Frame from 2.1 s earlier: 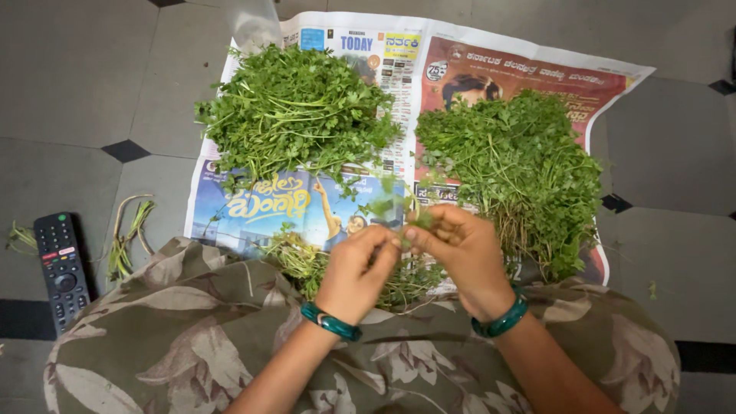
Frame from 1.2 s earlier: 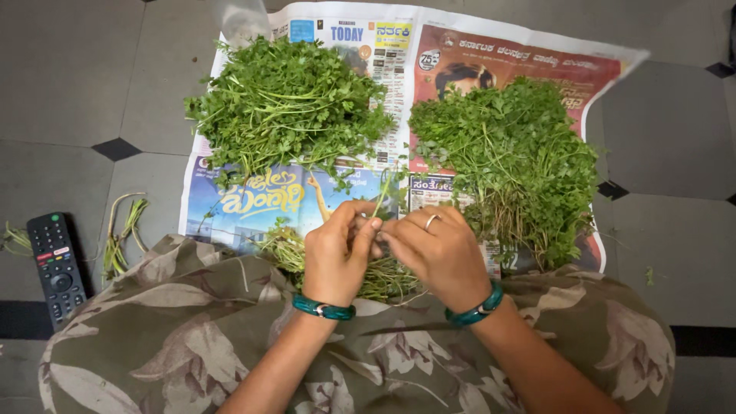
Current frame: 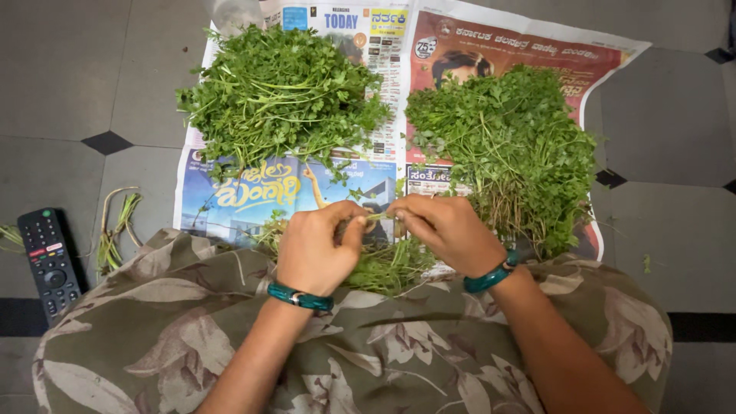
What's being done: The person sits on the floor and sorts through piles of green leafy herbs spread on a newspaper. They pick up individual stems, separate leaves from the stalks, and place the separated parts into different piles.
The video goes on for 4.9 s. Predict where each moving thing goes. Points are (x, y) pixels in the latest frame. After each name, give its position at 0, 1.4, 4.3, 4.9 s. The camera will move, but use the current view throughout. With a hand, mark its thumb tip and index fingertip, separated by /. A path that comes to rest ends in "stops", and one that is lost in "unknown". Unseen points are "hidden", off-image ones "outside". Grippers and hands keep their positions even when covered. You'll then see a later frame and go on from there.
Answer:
leafy coriander sprig: hidden hidden (471, 160) (379, 213)
left hand: (358, 220)/(360, 219) (394, 269)/(399, 243) outside (353, 251)/(352, 233)
right hand: (401, 215)/(390, 205) (277, 111)/(272, 57) (470, 170)/(472, 169) (376, 258)/(381, 249)

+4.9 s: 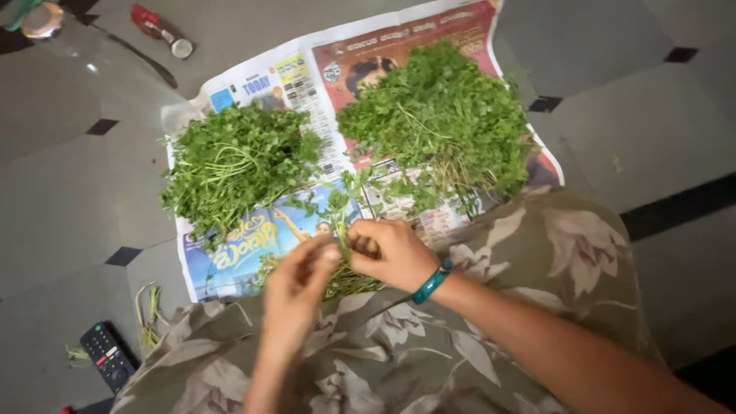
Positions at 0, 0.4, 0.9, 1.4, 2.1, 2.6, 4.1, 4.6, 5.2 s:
leafy coriander sprig: (340, 219) (327, 214) (336, 214) (335, 216) (349, 236) (343, 252) (336, 237) (335, 229) hidden
left hand: (329, 259)/(328, 245) (321, 249)/(315, 239) (335, 249)/(334, 237) (336, 247)/(340, 238) (336, 250)/(340, 243) (345, 257)/(348, 255) (337, 242)/(346, 242) (322, 240)/(334, 239) (309, 240)/(315, 241)
right hand: (354, 257)/(356, 247) (356, 320)/(354, 296) (354, 279)/(341, 265) (354, 240)/(348, 228) (358, 216)/(350, 201) (383, 196)/(378, 190) (350, 240)/(347, 234) (377, 188)/(365, 186) (435, 123)/(432, 128)

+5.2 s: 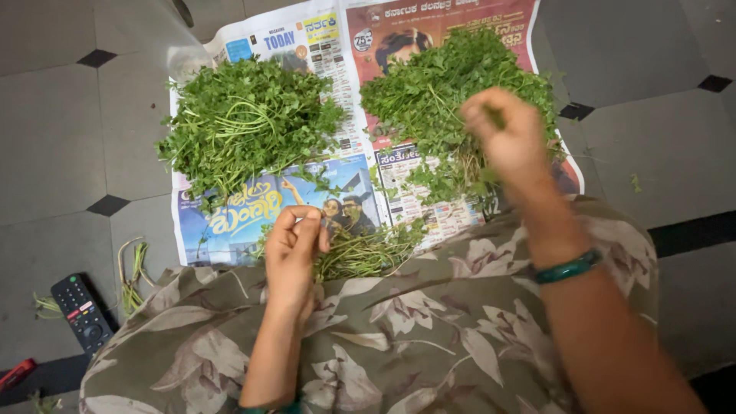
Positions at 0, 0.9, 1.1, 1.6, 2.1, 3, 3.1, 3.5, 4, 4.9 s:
small coriander sprig: hidden hidden hidden hidden hidden (437, 141) (454, 143) (393, 181) (368, 202) hidden
left hand: (318, 216)/(324, 218) (358, 260)/(356, 256) (359, 263)/(358, 255) (365, 255)/(368, 235) (373, 254)/(372, 242) (391, 242)/(386, 223) (389, 232)/(386, 216) (382, 217)/(379, 193) (342, 206)/(360, 194) (272, 120)/(217, 50)
right hand: (469, 112)/(464, 117) (410, 198)/(407, 184) (413, 189)/(414, 173) (238, 91)/(210, 37) (343, 170)/(326, 156) (450, 149)/(451, 137) (462, 144)/(462, 134) (405, 182)/(388, 185) (379, 210)/(364, 204) (453, 146)/(450, 137)

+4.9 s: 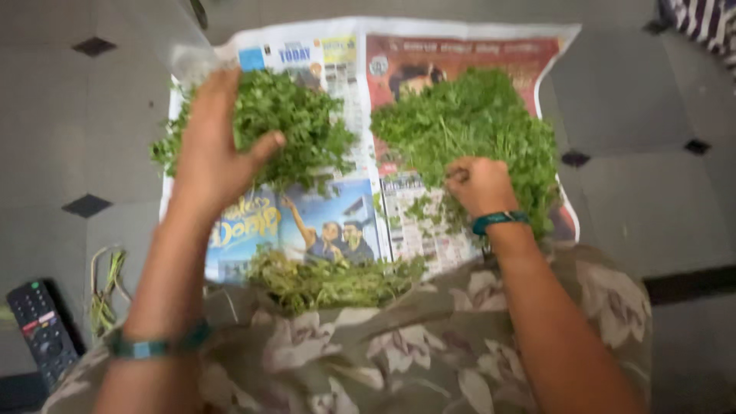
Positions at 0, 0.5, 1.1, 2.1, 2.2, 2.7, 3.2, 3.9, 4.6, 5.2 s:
thin coriander sprig: hidden hidden (413, 188) (353, 222) (354, 228) (351, 229) (361, 235) (337, 233) (351, 220) hidden
left hand: (282, 138)/(236, 62) (297, 198)/(293, 196) (352, 214)/(357, 214) (329, 206)/(338, 206) (323, 203)/(332, 203) (330, 205)/(338, 205) (350, 222)/(354, 222) (322, 206)/(327, 206) (351, 223)/(353, 215) (327, 235)/(333, 232)
right hand: (453, 179)/(451, 169) (455, 158)/(459, 146) (438, 183)/(433, 183) (377, 234)/(366, 207) (365, 243)/(359, 224) (398, 202)/(386, 191) (370, 230)/(365, 229) (491, 148)/(491, 139) (362, 225)/(360, 216) (450, 167)/(446, 167)

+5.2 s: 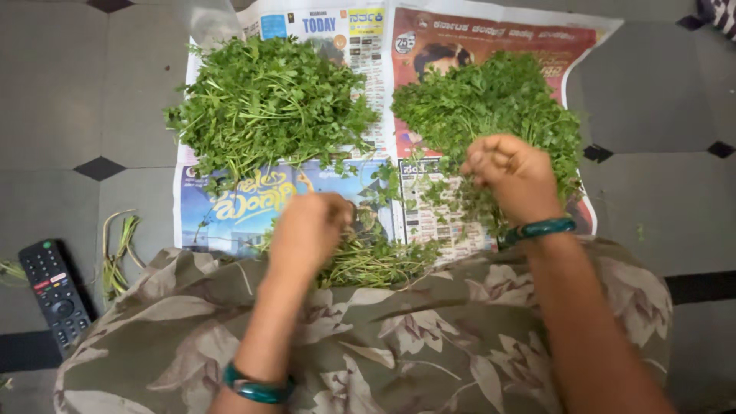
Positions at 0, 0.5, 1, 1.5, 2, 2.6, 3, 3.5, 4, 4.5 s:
small coriander sprig: hidden hidden hidden (476, 169) (417, 200) (386, 209) (386, 202) (375, 212) hidden hidden
left hand: (341, 215)/(347, 212) (355, 253)/(352, 235) (378, 245)/(360, 226) (311, 220)/(300, 223) (390, 227)/(391, 208) (382, 214)/(381, 209) (377, 210)/(385, 206) (370, 209)/(375, 218) (345, 220)/(337, 217) (354, 244)/(359, 243)
right hand: (473, 153)/(468, 153) (261, 45)/(266, 19) (423, 188)/(420, 183) (491, 170)/(493, 166) (414, 208)/(415, 198) (400, 207)/(406, 182) (400, 209)/(395, 194) (398, 222)/(387, 210) (407, 6)/(408, 21) (362, 202)/(354, 182)

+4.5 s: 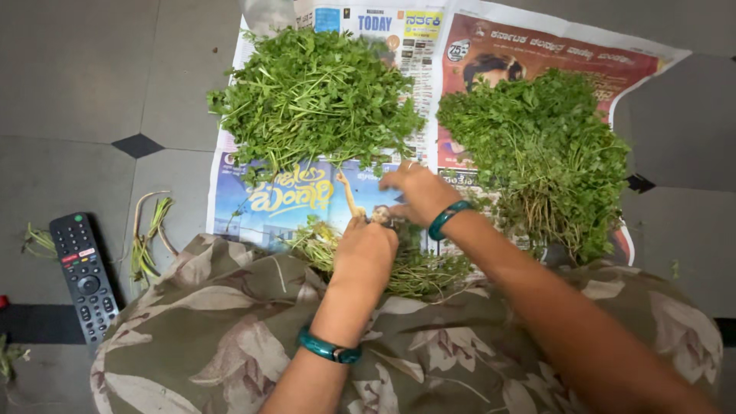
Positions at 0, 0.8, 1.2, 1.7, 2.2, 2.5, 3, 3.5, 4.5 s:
bunch of coriander stems: hidden hidden hidden hidden hidden (587, 154) (666, 110) (585, 133) (621, 141)
left hand: (378, 249)/(382, 248) (384, 287)/(386, 230) (373, 257)/(379, 244) (371, 253)/(372, 242) (388, 248)/(381, 241) (394, 253)/(394, 234) (395, 251)/(390, 236) (397, 251)/(398, 225) (419, 217)/(424, 207)
right hand: (391, 207)/(386, 186) (569, 208)/(572, 193) (607, 174)/(605, 164) (607, 172)/(605, 163) (588, 163)/(591, 159) (555, 175)/(572, 173) (642, 144)/(645, 141) (607, 143)/(609, 133) (643, 153)/(659, 140)

